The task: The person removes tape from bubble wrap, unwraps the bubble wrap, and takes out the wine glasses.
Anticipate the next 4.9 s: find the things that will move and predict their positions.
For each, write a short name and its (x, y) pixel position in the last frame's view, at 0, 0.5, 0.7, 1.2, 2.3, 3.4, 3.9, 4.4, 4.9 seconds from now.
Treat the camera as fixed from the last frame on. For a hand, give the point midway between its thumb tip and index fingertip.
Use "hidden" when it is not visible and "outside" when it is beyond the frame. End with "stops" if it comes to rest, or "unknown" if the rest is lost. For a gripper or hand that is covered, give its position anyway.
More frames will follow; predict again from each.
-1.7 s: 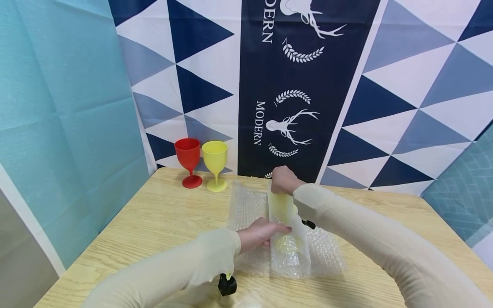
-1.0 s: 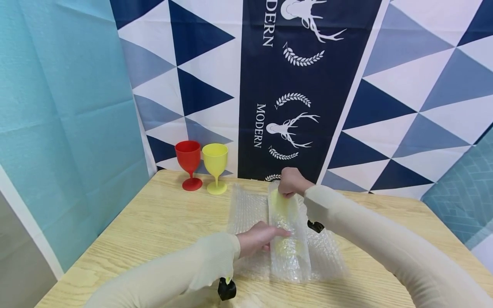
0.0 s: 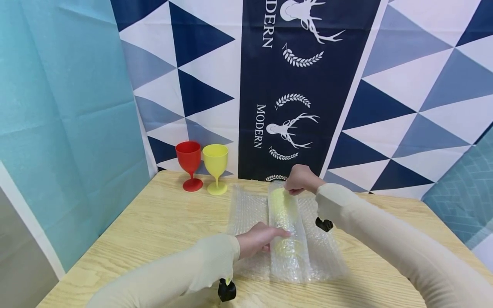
piece of clear tape: (287, 191) (292, 191) (295, 191) (297, 190) (323, 193) (334, 212) stops
left hand: (290, 233) (291, 233) (291, 233) (290, 232) (290, 232) (293, 233) (293, 234) (274, 217) (290, 242)
right hand: (301, 188) (305, 189) (307, 189) (309, 189) (331, 196) (314, 252) (324, 259) stops

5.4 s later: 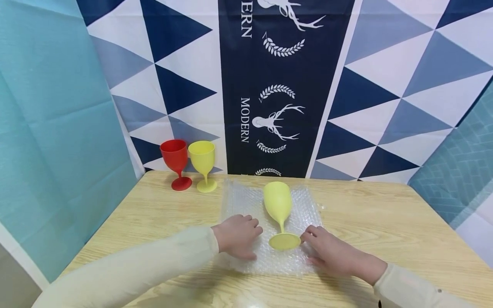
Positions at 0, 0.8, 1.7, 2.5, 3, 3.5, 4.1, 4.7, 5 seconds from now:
yellow plastic wine glass: (280, 211) (280, 211) (280, 211) (280, 211) (273, 211) (277, 212) (274, 213) (271, 212) (269, 215)
left hand: (262, 247) (246, 247) (259, 228) (277, 184) (283, 180) (291, 187) (288, 188) (283, 185) (280, 185)

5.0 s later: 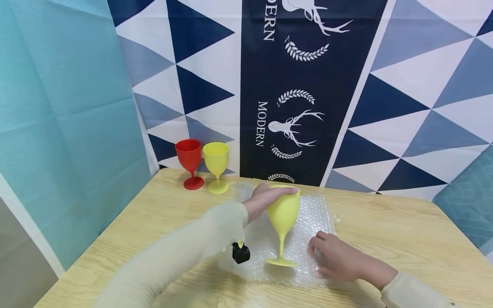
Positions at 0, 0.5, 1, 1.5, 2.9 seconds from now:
yellow plastic wine glass: (283, 222) (283, 229) (280, 232) (268, 222) hidden
left hand: (295, 192) (293, 194) (289, 199) (278, 192) unknown

